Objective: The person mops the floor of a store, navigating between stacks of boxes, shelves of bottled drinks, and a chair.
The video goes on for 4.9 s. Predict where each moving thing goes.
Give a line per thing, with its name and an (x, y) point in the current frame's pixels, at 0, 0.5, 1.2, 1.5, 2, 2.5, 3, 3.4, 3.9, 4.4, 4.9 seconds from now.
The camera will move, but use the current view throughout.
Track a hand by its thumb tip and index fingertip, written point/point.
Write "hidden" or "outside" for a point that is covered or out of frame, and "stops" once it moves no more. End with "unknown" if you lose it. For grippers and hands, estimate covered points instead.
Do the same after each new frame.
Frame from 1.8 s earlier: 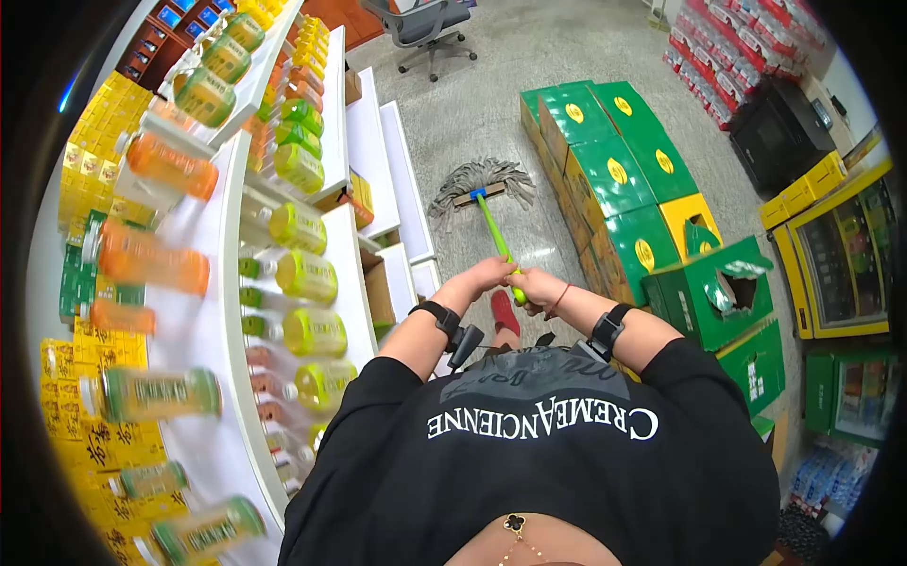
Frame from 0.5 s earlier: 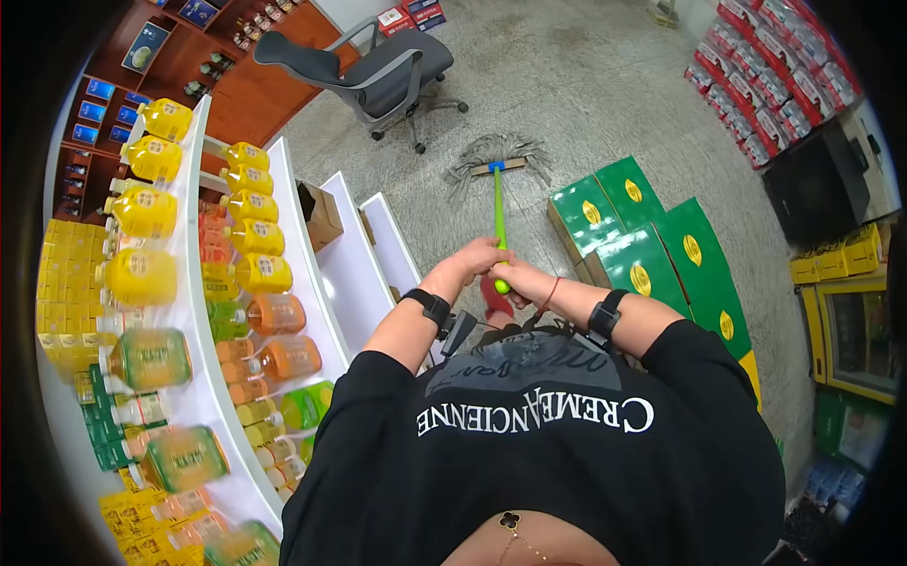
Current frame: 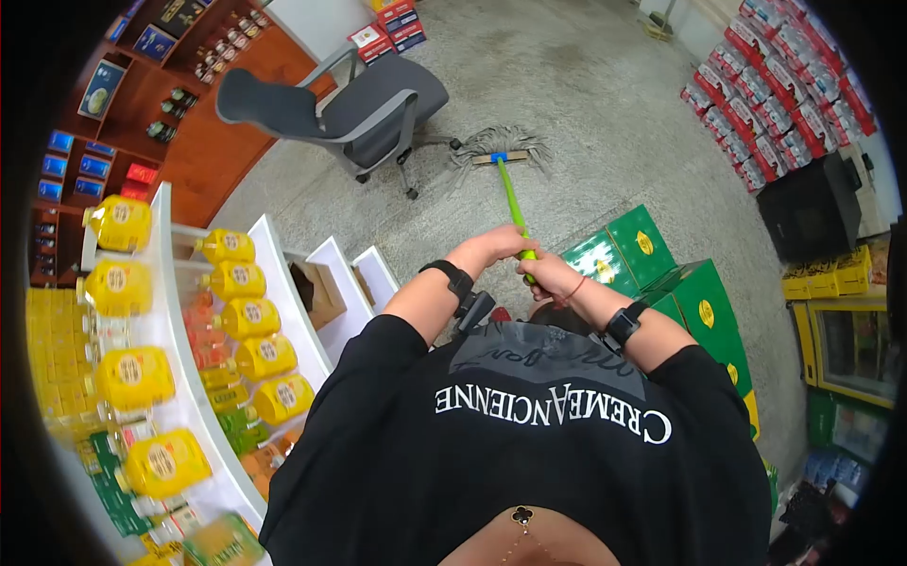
string mop with green handle: (506, 181) (514, 67) outside outside outside outside outside outside outside outside outside
left hand: (539, 248)/(524, 240) (546, 114)/(534, 120) (540, 11)/(534, 21) outside outside outside outside outside outside stops
right hand: (517, 270)/(520, 268) (528, 119)/(530, 121) (533, 14)/(532, 19) outside outside outside outside outside outside outside outside

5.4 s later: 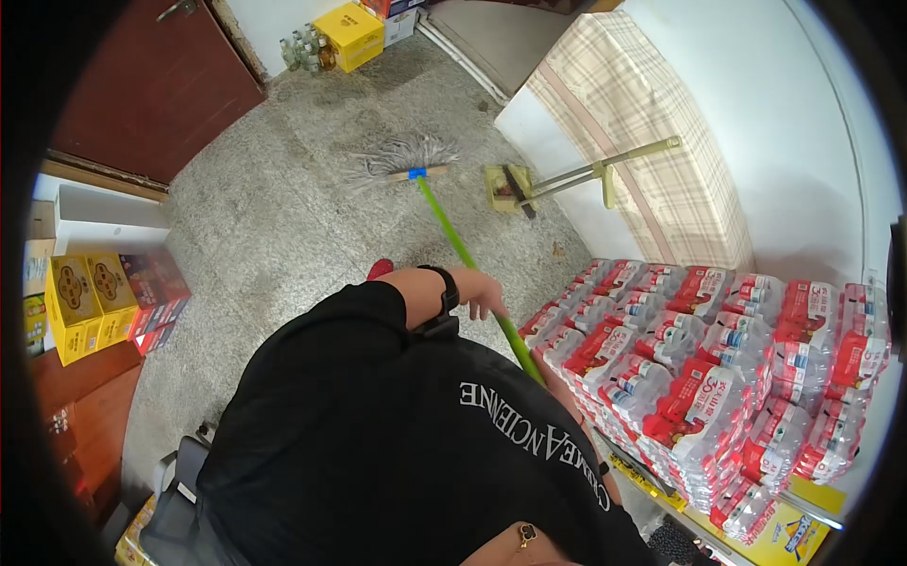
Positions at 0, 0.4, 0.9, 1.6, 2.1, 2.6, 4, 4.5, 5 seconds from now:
string mop with green handle: (438, 211) (439, 154) (427, 96) (447, 288) (399, 295) (365, 328) (485, 409) (545, 464) (568, 478)
left hand: (507, 316)/(491, 315) (510, 247)/(492, 246) (471, 171)/(465, 173) (530, 361)/(523, 363) (484, 349)/(485, 339) (442, 370)/(437, 359) (519, 420)/(512, 418) (576, 472)/(561, 470) (602, 492)/(592, 488)
right hand: (527, 379)/(533, 352) (527, 293)/(531, 269) (484, 197)/(490, 181) (565, 424)/(563, 401) (513, 413)/(511, 388) (471, 438)/(467, 412) (550, 484)/(551, 465) (598, 519)/(600, 506) (621, 529)/(623, 518)

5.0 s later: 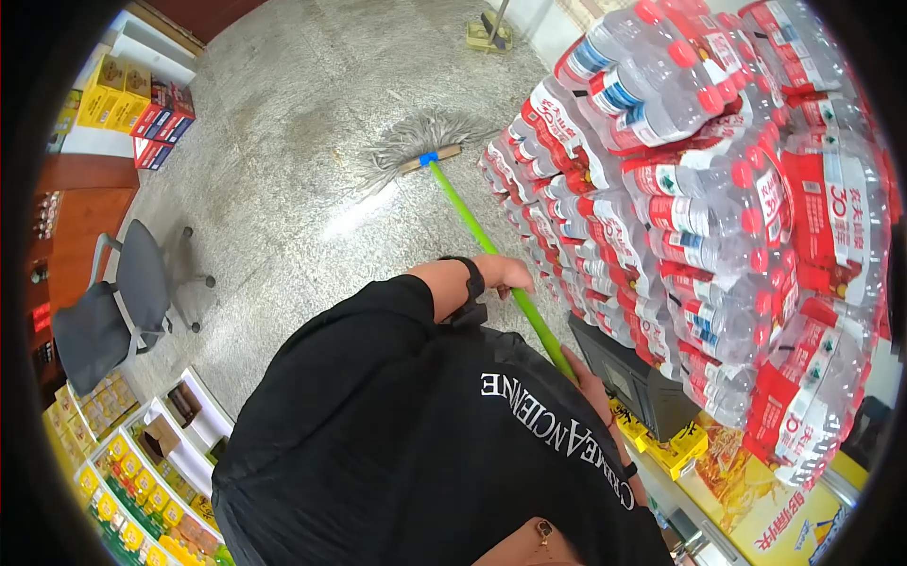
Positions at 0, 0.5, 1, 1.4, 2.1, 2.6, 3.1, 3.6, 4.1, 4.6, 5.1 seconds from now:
string mop with green handle: (455, 200) (467, 114) (478, 181) (487, 310) (372, 303) (400, 393) (473, 476) (410, 464) (452, 472) (568, 473) (569, 425)
left hand: (532, 292)/(517, 291) (515, 200)/(504, 199) (536, 268)/(521, 260) (567, 375)/(553, 371) (446, 331)/(441, 322) (483, 396)/(475, 387) (549, 469)/(543, 463) (468, 452)/(465, 444) (516, 464)/(505, 454) (606, 496)/(597, 485) (604, 431)/(590, 422)
right hand: (562, 377)/(567, 346) (524, 260)/(531, 237) (549, 340)/(552, 309) (607, 449)/(604, 425) (483, 416)/(479, 387) (533, 468)/(526, 446) (598, 517)/(591, 505) (511, 512)/(504, 497) (551, 518)/(547, 505) (619, 533)/(621, 524) (615, 483)/(618, 469)

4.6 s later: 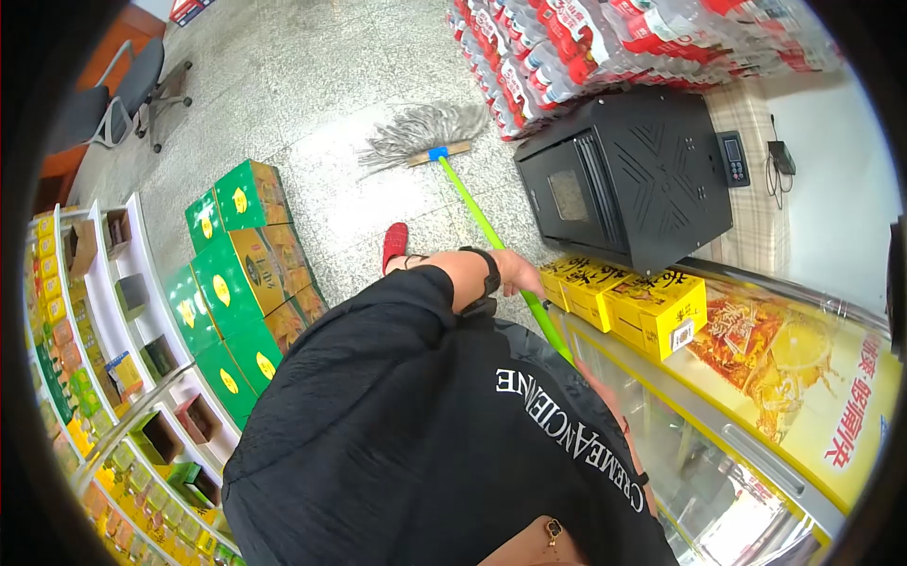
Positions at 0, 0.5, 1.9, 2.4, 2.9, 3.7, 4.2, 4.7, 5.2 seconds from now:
string mop with green handle: (466, 195) (465, 77) (530, 182) (491, 57) (525, 172) (542, 269) (528, 290) (564, 394) (568, 375)
left hand: (544, 295)/(529, 288) (530, 146)/(511, 150) (582, 287)/(568, 288) (533, 126)/(517, 116) (580, 270)/(566, 258) (574, 343)/(569, 334) (559, 355)/(553, 348) (588, 446)/(580, 441) (587, 422)/(587, 413)
right hand: (574, 391)/(578, 362) (552, 203)/(554, 181) (610, 364)/(613, 338) (558, 163)/(557, 149) (605, 335)/(605, 314) (596, 411)/(599, 390) (579, 416)/(583, 395) (600, 506)/(606, 488) (601, 477)/(605, 460)

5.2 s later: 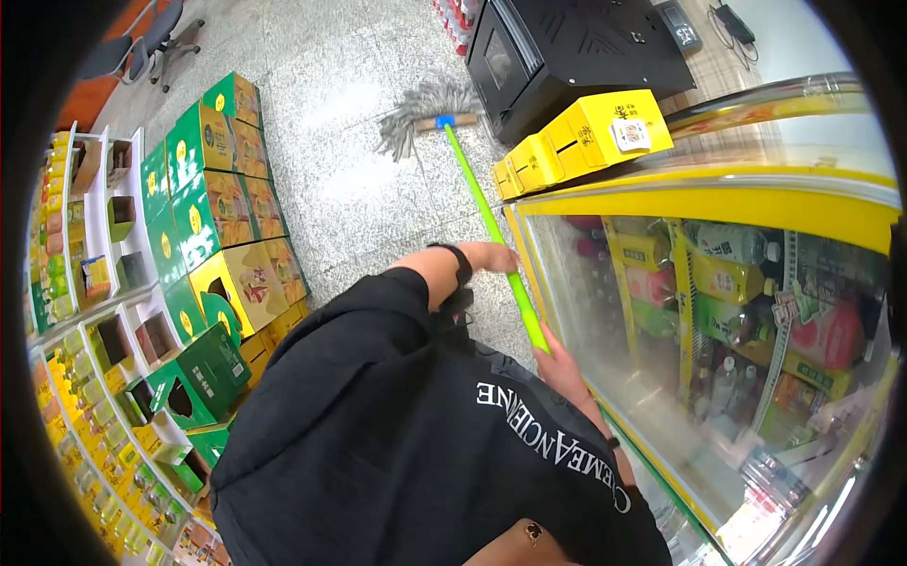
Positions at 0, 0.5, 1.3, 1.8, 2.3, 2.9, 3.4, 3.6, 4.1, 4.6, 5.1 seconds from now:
string mop with green handle: (465, 166) (472, 150) (515, 308) (489, 240) (516, 349) (524, 402) (489, 366) (491, 394) (485, 469) (407, 473) (428, 489)
left hand: (516, 269)/(519, 265) (519, 235)/(517, 228) (570, 390)/(566, 380) (534, 295)/(524, 278) (571, 412)/(558, 385) (574, 444)/(568, 431) (535, 396)/(526, 378) (546, 431)/(543, 418) (566, 486)/(567, 478) (463, 469)/(460, 458) (501, 494)/(497, 486)
right hand: (536, 351)/(543, 323) (539, 309)/(544, 284) (596, 458)/(600, 437) (556, 374)/(560, 348) (588, 469)/(591, 447) (596, 503)/(599, 488) (550, 454)/(552, 433) (567, 482)/(568, 463) (585, 535)/(587, 519) (500, 513)/(496, 497) (533, 531)/(529, 518)

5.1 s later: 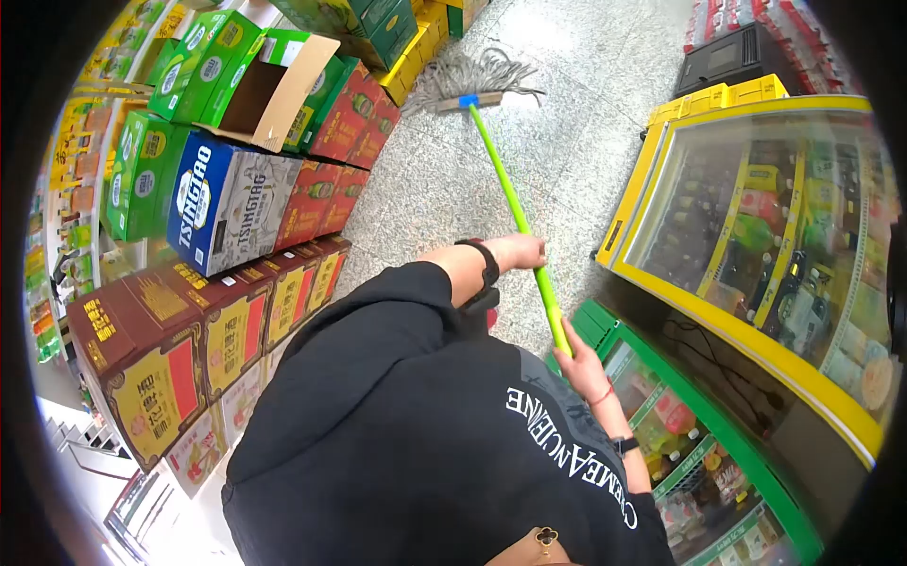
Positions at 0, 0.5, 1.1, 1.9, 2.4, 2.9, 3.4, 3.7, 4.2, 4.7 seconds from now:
string mop with green handle: (490, 149) (465, 273) (431, 208) (416, 400) (372, 354) (411, 390) (481, 448) (499, 439) (483, 477) (454, 510)
left hand: (543, 264)/(539, 257) (535, 387)/(519, 381) (488, 288)/(483, 283) (481, 463)/(479, 457) (428, 392)/(425, 387) (449, 428)/(451, 425) (479, 491)/(478, 488) (494, 466)/(492, 460) (477, 510)/(473, 500) (453, 546)/(450, 538)
right hand: (557, 355)/(565, 325) (542, 471)/(553, 446) (487, 388)/(496, 360) (493, 541)/(499, 525) (440, 482)/(445, 465) (457, 519)/(465, 506) (464, 560)/(475, 550) (470, 532)/(481, 521) (458, 555)/(469, 545) outside

